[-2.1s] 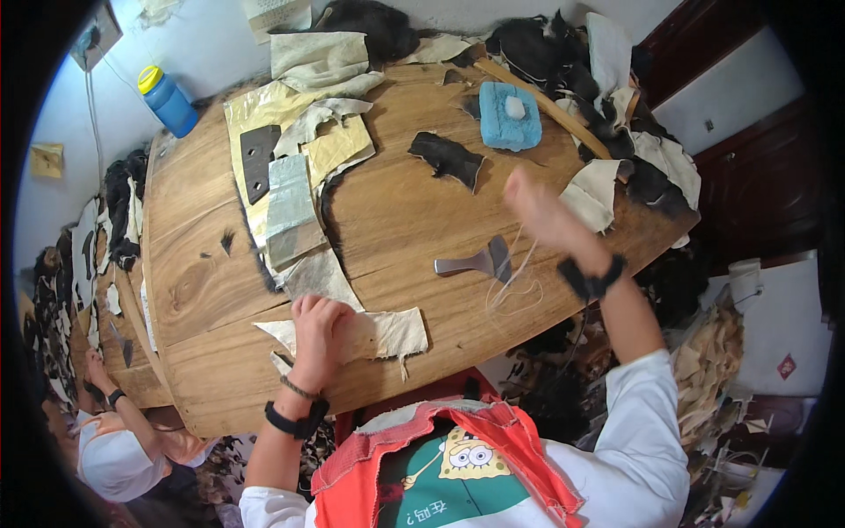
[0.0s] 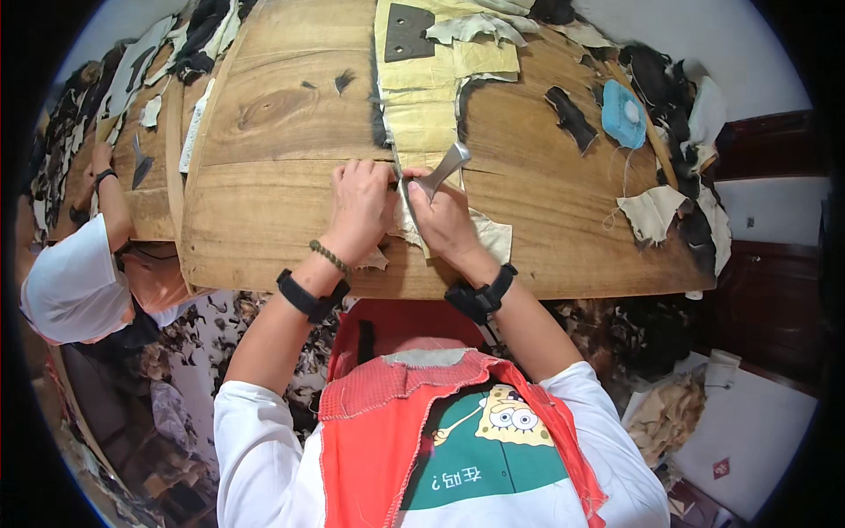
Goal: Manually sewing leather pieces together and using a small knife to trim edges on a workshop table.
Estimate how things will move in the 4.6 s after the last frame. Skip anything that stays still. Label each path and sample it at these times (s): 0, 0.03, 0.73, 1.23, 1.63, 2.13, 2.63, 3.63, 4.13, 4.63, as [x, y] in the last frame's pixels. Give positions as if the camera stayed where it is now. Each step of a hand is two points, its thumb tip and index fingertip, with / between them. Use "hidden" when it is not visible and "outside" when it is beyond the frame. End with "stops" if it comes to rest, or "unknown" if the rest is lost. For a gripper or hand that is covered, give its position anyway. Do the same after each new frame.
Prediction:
metal trimming knife: [438, 173] [439, 172] [448, 236] [452, 245] [429, 222] [445, 199] [449, 251] [520, 200] [431, 196] [471, 211]
yellow taped pattern template: [422, 86] [422, 86] [422, 86] [422, 86] [422, 86] [422, 86] [422, 86] [414, 76] [431, 66] [431, 66]
long pale fur-edged leather strip: [412, 222] [413, 223] [422, 202] [422, 202] [422, 202] [422, 202] [422, 202] [422, 202] [425, 171] [431, 177]
jagged pale leather scrap: [372, 256] [373, 257] [329, 214] stops
small triangular pale leather scrap: [492, 239] [492, 239] [492, 239] [492, 239] [465, 244] [462, 251] [520, 223] [541, 193] stops
left hand: [391, 190]/[395, 181] [391, 191]/[393, 183] [358, 203]/[345, 194] [480, 282]/[468, 278] [461, 226]/[456, 226] [473, 205]/[464, 205] [479, 254]/[467, 257] [348, 163]/[357, 166] [416, 236]/[404, 236] [436, 249]/[432, 254]
right hand: [416, 185]/[409, 175] [415, 184]/[409, 175] [423, 241]/[420, 227] [476, 237]/[479, 233] [475, 220]/[477, 198] [476, 219]/[476, 200] [536, 215]/[554, 199] [497, 206]/[477, 205] [418, 219]/[405, 214] [464, 238]/[449, 232]

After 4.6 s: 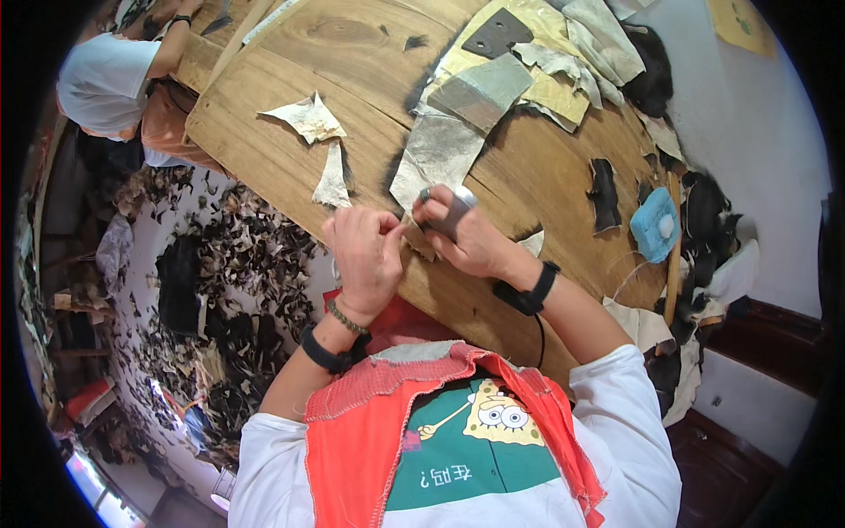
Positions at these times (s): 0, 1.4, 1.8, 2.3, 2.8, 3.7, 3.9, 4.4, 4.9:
metal trimming knife: [452, 211] [570, 238] [574, 259] stops
small hide patch with black fur and pale backing: [603, 195] [603, 195] [592, 197] [394, 252] [414, 250] [321, 209] [320, 221] [322, 224] [317, 203]
small triangular pale leather scrap: [531, 243] [523, 263] [522, 272] stops
left hand: [399, 228]/[391, 228] [486, 290]/[504, 275] [506, 260]/[515, 229] [363, 241]/[368, 230] [416, 225]/[431, 209] [323, 217]/[309, 250] [314, 240]/[306, 268] [309, 208]/[313, 227] [297, 186]/[288, 212]
right hand: [433, 236]/[423, 222] [562, 242]/[570, 237] [598, 211]/[598, 199] [437, 287]/[432, 289] [550, 251]/[569, 233] [318, 157]/[350, 112] [322, 159]/[351, 112] [299, 165]/[344, 111] [309, 140]/[361, 91]

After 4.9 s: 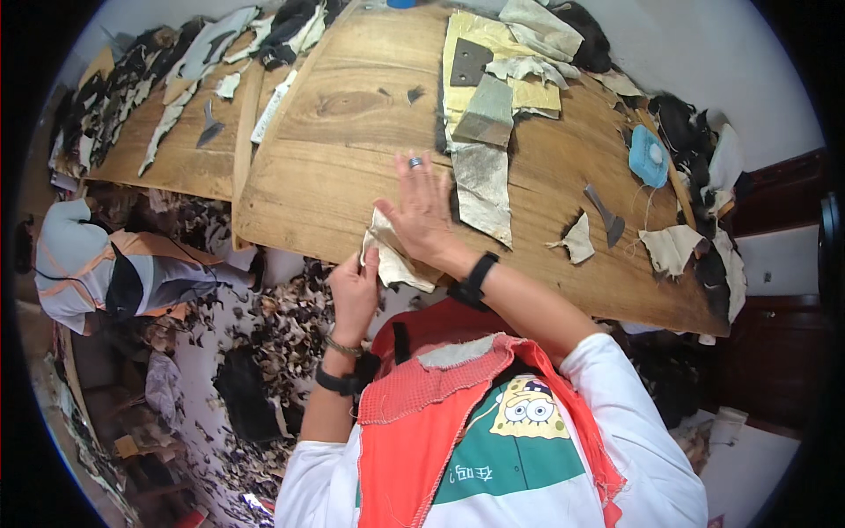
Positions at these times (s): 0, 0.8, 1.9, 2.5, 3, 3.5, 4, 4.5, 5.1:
metal trimming knife: [605, 215] [592, 207] [372, 175] [407, 225] [488, 197] [565, 211] [563, 213] [575, 198] [590, 214]
small hide patch with black fur and pale backing: [396, 256] [384, 224] [387, 244] [382, 217] [396, 226] [471, 282] [474, 270] [468, 264] [470, 259]
left hand: [374, 247]/[372, 274] [405, 236]/[386, 197] [355, 212]/[351, 214] [360, 235]/[357, 237] [373, 247]/[355, 257] [450, 242]/[445, 245] [478, 282]/[466, 233] [461, 261]/[463, 224] [446, 250]/[437, 218]
right hand: [371, 205]/[399, 150] [601, 220]/[599, 197] [356, 200]/[352, 196] [388, 245]/[383, 238] [474, 227]/[461, 203] [565, 227]/[570, 217] [564, 233]/[569, 218] [582, 204]/[580, 202] [653, 152]/[654, 154]

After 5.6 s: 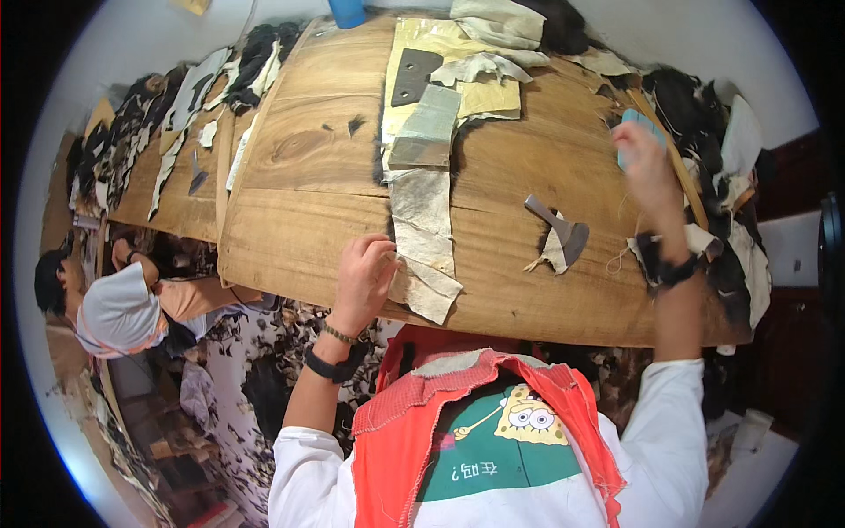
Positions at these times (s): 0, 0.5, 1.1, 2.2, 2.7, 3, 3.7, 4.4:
needle with pale thread: [623, 205] [516, 258] [512, 262] [521, 239] [506, 243] [508, 242] [551, 320] [428, 262]
left hand: [393, 262]/[391, 249] [402, 261]/[398, 253] [401, 254]/[404, 249] [407, 257]/[409, 251] stops
right hand: [620, 138]/[619, 135] [422, 267]/[432, 248] [427, 268]/[433, 261] [420, 255]/[430, 235] [414, 265]/[412, 247] [417, 267]/[418, 264] [673, 394]/[671, 400] [426, 277]/[432, 280]

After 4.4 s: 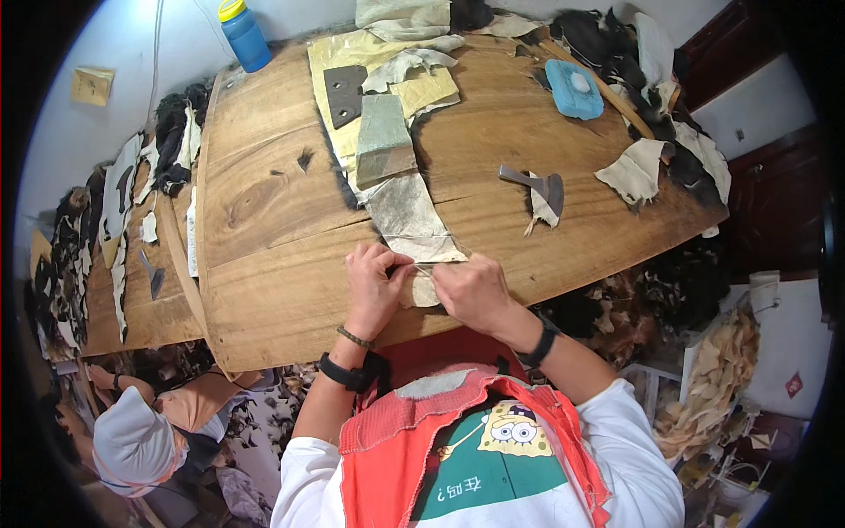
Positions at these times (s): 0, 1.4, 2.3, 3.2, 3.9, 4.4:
small hide patch with black fur and pale backing: [425, 286] [445, 286] [445, 284] [442, 290] [440, 292] [436, 281]
needle with pale thread: [430, 267] [458, 307] [486, 271] [422, 281] [422, 281] [419, 297]
left hand: [411, 268]/[407, 264] [411, 271]/[406, 267] [408, 269]/[407, 266] [415, 289]/[422, 287] [416, 299]/[426, 274] [410, 278]/[415, 268]
right hand: [438, 281]/[446, 281] [468, 318]/[482, 319] [528, 273]/[532, 268] [430, 280]/[430, 279] [432, 275]/[428, 277] [429, 331]/[429, 328]

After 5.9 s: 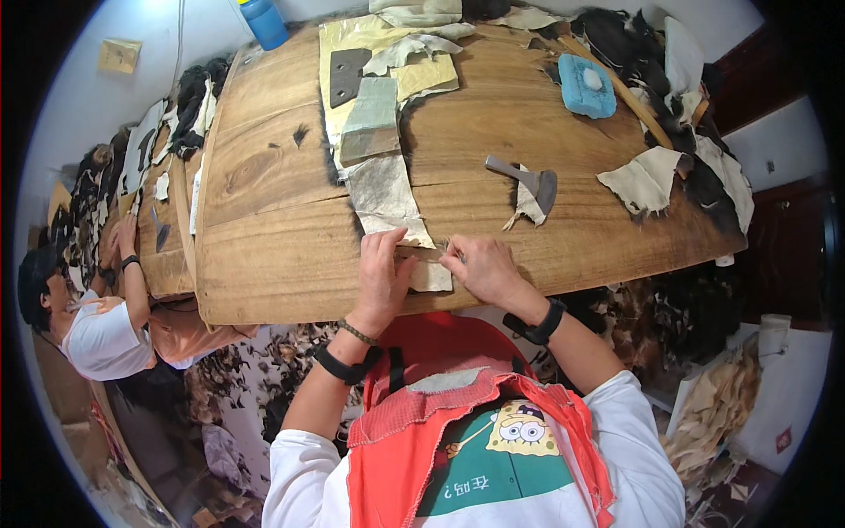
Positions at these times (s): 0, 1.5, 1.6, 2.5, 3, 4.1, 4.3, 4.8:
needle with pale thread: [438, 257] [469, 237] [513, 241] [495, 213] [496, 204] [486, 205] [489, 205] [445, 243]
right hand: [443, 261]/[455, 255] [488, 215]/[493, 213] [510, 193]/[514, 193] [436, 243]/[440, 234] [430, 235]/[424, 232] [421, 259]/[420, 254] [418, 257]/[420, 252] [482, 339]/[482, 339]

